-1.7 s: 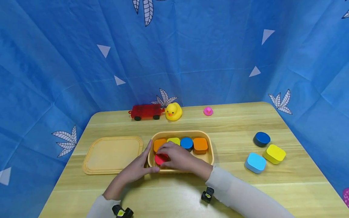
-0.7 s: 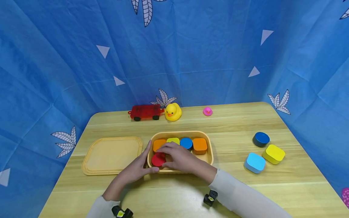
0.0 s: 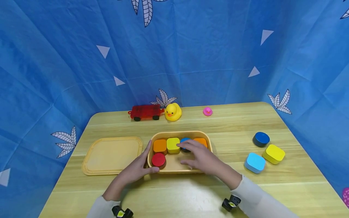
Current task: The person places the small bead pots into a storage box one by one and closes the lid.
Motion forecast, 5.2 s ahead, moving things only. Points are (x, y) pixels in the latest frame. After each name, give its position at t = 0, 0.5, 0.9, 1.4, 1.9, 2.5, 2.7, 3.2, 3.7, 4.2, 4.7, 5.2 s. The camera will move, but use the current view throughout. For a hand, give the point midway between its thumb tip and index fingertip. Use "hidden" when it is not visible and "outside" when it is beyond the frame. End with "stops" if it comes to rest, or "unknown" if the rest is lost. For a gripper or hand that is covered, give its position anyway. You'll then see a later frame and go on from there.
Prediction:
light blue square bead pot: (255, 163) (255, 163) (255, 163) (255, 163) (254, 163) (254, 163) (254, 162) (252, 160) (244, 157) (227, 149) (206, 150) (187, 154)
right hand: (180, 153) (196, 150) (215, 149) (238, 153) (246, 158) (249, 160) (249, 160) (247, 158) (239, 154) (223, 146) (203, 149) (185, 153)

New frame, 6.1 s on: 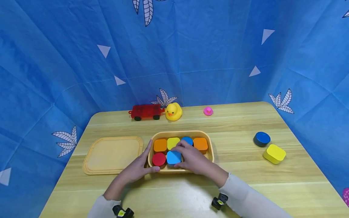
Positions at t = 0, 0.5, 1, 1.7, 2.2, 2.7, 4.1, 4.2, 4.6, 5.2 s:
dark blue round bead pot: (262, 139) (262, 139) (262, 139) (262, 139) (262, 139) (262, 139) (262, 135) (261, 134) (251, 134) (232, 136)
right hand: (173, 158) (173, 159) (175, 158) (193, 151) (214, 145) (239, 138) (257, 133) (255, 133) (246, 132) (228, 135)

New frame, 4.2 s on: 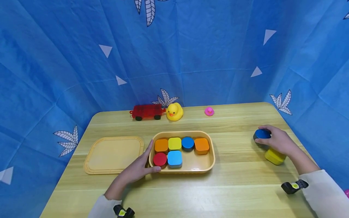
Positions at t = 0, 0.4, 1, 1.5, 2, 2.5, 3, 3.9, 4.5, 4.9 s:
dark blue round bead pot: (262, 135) (252, 134) (234, 137) (213, 144) (197, 151) (190, 155) (189, 158) stops
right hand: (256, 133) (247, 132) (229, 135) (209, 143) (194, 151) (188, 155) (186, 159) (186, 156) (201, 152) (219, 148)

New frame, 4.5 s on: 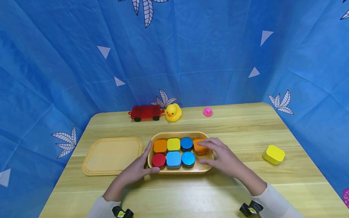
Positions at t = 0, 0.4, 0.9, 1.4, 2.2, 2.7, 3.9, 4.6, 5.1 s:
yellow square bead pot: (274, 155) (274, 155) (274, 155) (274, 155) (272, 155) (260, 152) (217, 149) (203, 158) (204, 157)
right hand: (199, 152) (217, 148) (246, 145) (264, 148) (267, 150) (255, 148) (214, 146) (201, 156) (202, 155)

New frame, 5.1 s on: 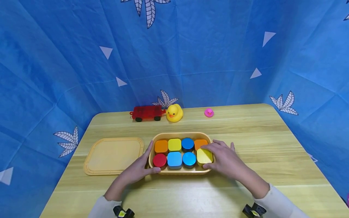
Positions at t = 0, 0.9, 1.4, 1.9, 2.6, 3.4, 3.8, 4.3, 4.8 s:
right hand: (203, 156) (200, 159) (200, 161) (200, 159) (204, 152) (199, 148) (181, 149) (156, 152) (132, 162)

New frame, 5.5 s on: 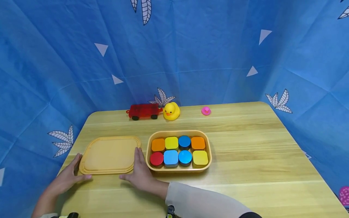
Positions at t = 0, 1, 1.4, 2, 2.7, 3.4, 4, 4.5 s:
beige storage box lid: (110, 155) (106, 154) (106, 148) (118, 140) (156, 133) (175, 135) (171, 137) (177, 143)
left hand: (88, 162) (84, 161) (81, 155) (88, 146) (126, 140) (141, 139) (136, 132) (148, 137)
right hand: (130, 160) (128, 158) (130, 153) (147, 145) (187, 137) (211, 137) (209, 134) (209, 137)

